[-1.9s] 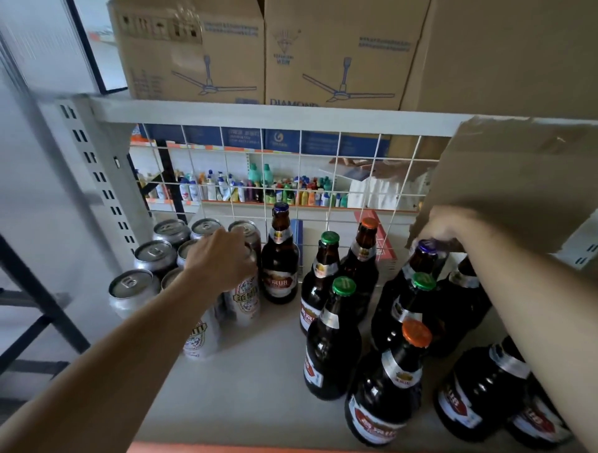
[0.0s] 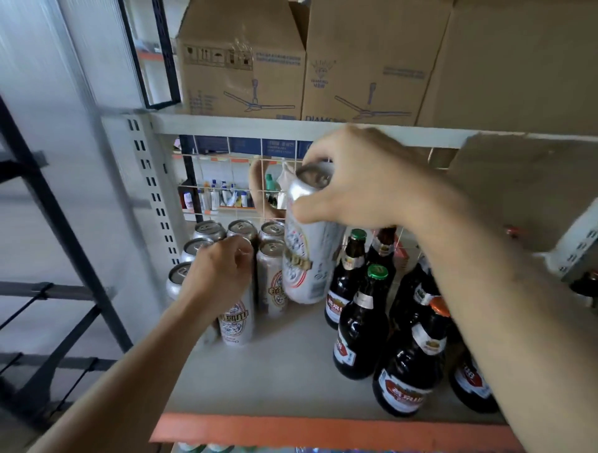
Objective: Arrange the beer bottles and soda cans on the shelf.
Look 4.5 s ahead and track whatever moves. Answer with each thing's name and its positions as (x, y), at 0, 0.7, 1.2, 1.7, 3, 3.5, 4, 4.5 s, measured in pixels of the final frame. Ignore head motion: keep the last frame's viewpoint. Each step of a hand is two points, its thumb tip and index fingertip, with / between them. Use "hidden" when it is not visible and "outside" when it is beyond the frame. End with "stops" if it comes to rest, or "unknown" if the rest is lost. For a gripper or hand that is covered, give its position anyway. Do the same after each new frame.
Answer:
white and silver can: (311, 238) (271, 316) (264, 311) (268, 310) (266, 305) (265, 304) (278, 279) (278, 279)
white and silver can: (236, 313) (225, 304) (229, 318) stops
green-capped brown beer bottle: (346, 280) (346, 280) (346, 280) (342, 283) (307, 280) (306, 281) (313, 243) (313, 243)
green-capped brown beer bottle: (361, 327) (361, 327) (361, 327) (361, 327) (361, 327) (361, 327) (356, 329) (342, 325)
left hand: (242, 251)/(252, 251) (254, 287)/(260, 285) (241, 278)/(252, 273) (277, 283)/(276, 277) (274, 288)/(270, 276) (279, 286)/(274, 271) (290, 286)/(268, 269) (289, 289)/(272, 268)
right hand: (285, 208)/(307, 190) (260, 298)/(279, 276) (252, 291)/(275, 275) (339, 229)/(337, 215) (321, 242)/(316, 229) (301, 244)/(303, 219) (354, 293)/(368, 285) (335, 277)/(340, 274)

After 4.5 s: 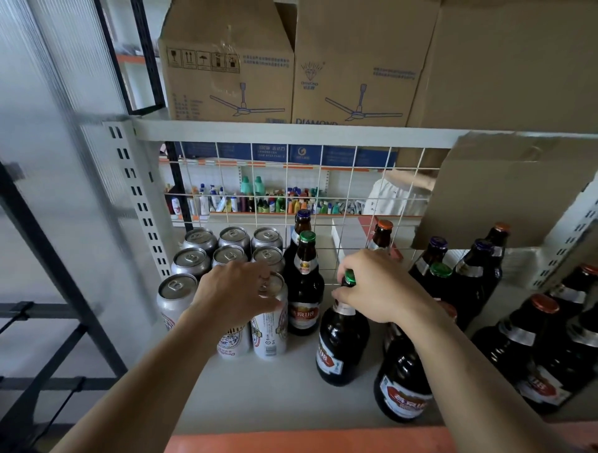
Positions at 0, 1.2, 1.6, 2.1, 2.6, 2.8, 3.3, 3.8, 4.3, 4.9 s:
green-capped brown beer bottle: (342, 334) (311, 324) (311, 324) (315, 328) (315, 325) (318, 326) (323, 329) (336, 328) (340, 326) (331, 317)
blue-capped brown beer bottle: (298, 230) (298, 230) (298, 230) (298, 230) (300, 229) (313, 233) (333, 250) (339, 245) (350, 249) (379, 236)
left hand: (285, 298)/(266, 277) (288, 298)/(276, 274) (278, 281)/(280, 274) (338, 272)/(319, 247) (334, 281)/(316, 281) (334, 278)/(316, 286) (345, 279)/(324, 282) (359, 276)/(335, 278) (357, 305)/(338, 289) (356, 351)/(318, 314)
right hand: (332, 285)/(337, 280) (312, 276)/(323, 240) (387, 256)/(392, 244) (314, 218)/(311, 201) (291, 224)/(291, 217) (304, 230)/(299, 221) (330, 222)/(323, 220) (341, 219)/(330, 217) (347, 219)/(329, 214) (313, 247)/(313, 246)

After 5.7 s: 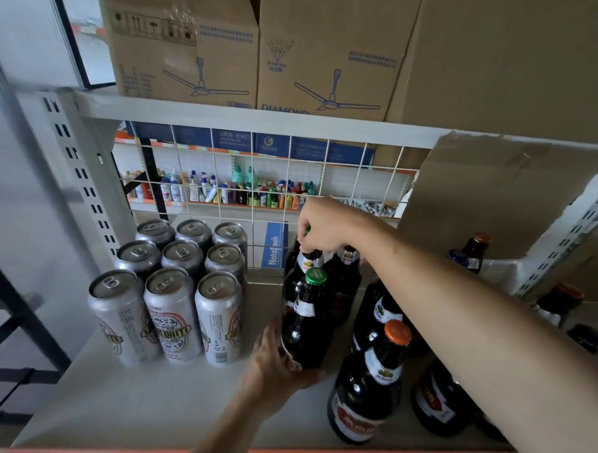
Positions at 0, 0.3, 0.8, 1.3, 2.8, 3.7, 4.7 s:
green-capped brown beer bottle: (299, 273) (299, 274) (312, 255) stops
orange-capped brown beer bottle: (343, 283) (343, 283) (345, 278) (345, 279) (350, 265) stops
green-capped brown beer bottle: (376, 316) (376, 316) (376, 316) (376, 316) (378, 312) (357, 313) (356, 313)
purple-capped brown beer bottle: (407, 256) (407, 256) (407, 256) (407, 256) hidden hidden (391, 284)
left hand: (330, 375)/(293, 320) (326, 384)/(298, 305) (305, 389)/(276, 324) (279, 415)/(276, 361) (278, 416)/(283, 362) (277, 416)/(275, 366) (277, 417)/(273, 368)
right hand: (308, 246)/(307, 250) (309, 252)/(311, 249) (350, 245)/(354, 232) (358, 233)/(360, 229) (379, 286)/(394, 292) (358, 269)/(364, 268) (394, 258)/(382, 250)

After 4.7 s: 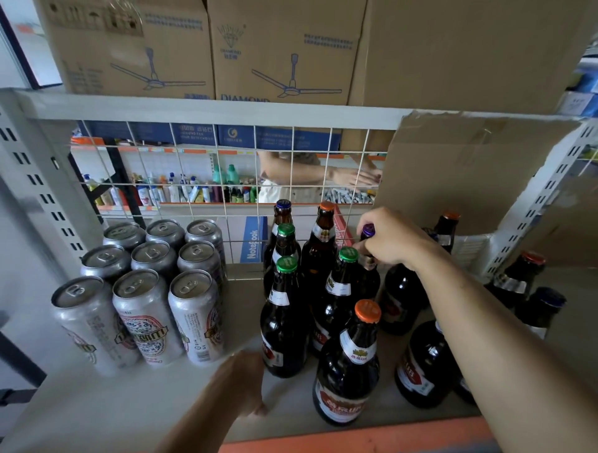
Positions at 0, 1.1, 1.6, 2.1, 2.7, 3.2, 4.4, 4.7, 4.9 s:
green-capped brown beer bottle: (334, 299) (334, 299) (327, 327) (329, 321) (337, 311) (338, 307) (333, 307) stops
purple-capped brown beer bottle: (365, 266) (356, 261) (360, 234) (359, 269) (359, 270) (359, 264) (349, 243) stops
orange-capped brown beer bottle: (348, 367) (348, 367) (348, 367) (348, 367) (348, 367) (348, 367) (236, 370) (203, 365) (209, 360)
left hand: (263, 409)/(258, 361) (274, 402)/(262, 382) (376, 260)/(359, 249) (368, 277)/(363, 256) (372, 277)/(372, 259) (368, 253)/(358, 239) (257, 424)/(250, 361) (234, 393)/(209, 358) (237, 380)/(210, 349)
right hand: (367, 241)/(355, 235) (340, 238)/(346, 232) (356, 242)/(369, 243) (342, 238)/(361, 246) (340, 235)/(367, 244) (367, 241)/(363, 230) (199, 354)/(222, 331) (217, 326)/(236, 308) (340, 299)/(345, 299)

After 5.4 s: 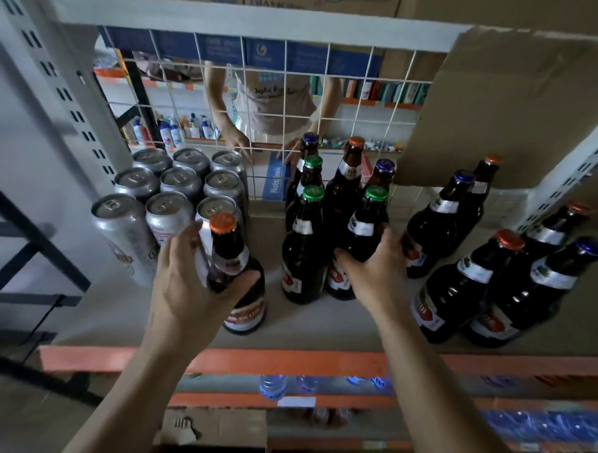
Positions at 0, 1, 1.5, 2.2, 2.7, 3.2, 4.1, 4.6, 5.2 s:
green-capped brown beer bottle: (305, 249) (308, 262) (305, 258) (304, 259) (307, 274) stops
green-capped brown beer bottle: (357, 243) (363, 259) (363, 259) (363, 259) (360, 268) stops
purple-capped brown beer bottle: (378, 178) (378, 178) (374, 190) (359, 194) (380, 176) stops
orange-capped brown beer bottle: (235, 278) (229, 253) stops
blue-capped brown beer bottle: (433, 229) (433, 229) (433, 229) (433, 229) (433, 229) (435, 233) (409, 219) (399, 200) (397, 198)
left hand: (258, 278)/(209, 229) (336, 183)/(330, 171) (334, 197)/(327, 180) (333, 197)/(325, 182) (394, 193)/(380, 192) (397, 200)/(387, 197) (390, 202)/(388, 205) stops
right hand: (335, 247)/(365, 223) (390, 193)/(391, 183) (363, 176)/(383, 181) (347, 182)/(364, 182) (381, 172)/(380, 160) (447, 195)/(445, 184) (420, 176)/(419, 176) (408, 157)/(404, 158) (401, 161)/(395, 162)

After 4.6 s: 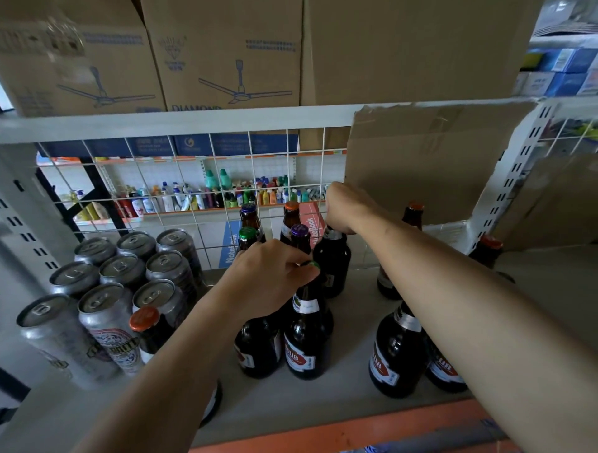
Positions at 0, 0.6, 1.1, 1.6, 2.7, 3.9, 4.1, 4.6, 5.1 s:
green-capped brown beer bottle: (306, 329) (305, 330) (307, 330) (308, 344) (306, 321) stops
blue-capped brown beer bottle: (331, 260) (328, 258) (330, 241) stops
red-capped brown beer bottle: (399, 350) (399, 350) (399, 350) (401, 349) (349, 287) (343, 267) (343, 279) stops
blue-capped brown beer bottle: (447, 369) (447, 369) (447, 369) (447, 369) (447, 369) (447, 369) (447, 369) (447, 369) (470, 337)
left hand: (316, 265)/(319, 266) (315, 265)/(317, 266) (315, 265)/(317, 264) (352, 280)/(352, 275) (278, 283)/(276, 253) (264, 353)/(265, 345) (241, 388)/(244, 385) (276, 390)/(277, 369) (328, 381)/(325, 361)
right hand: (340, 214)/(335, 216) (335, 218)/(330, 219) (349, 247)/(363, 252) (394, 296)/(401, 288) (339, 246)/(346, 237) (336, 294)/(333, 261) (323, 321)/(330, 284) (336, 356)/(351, 314) (447, 363)/(483, 358)

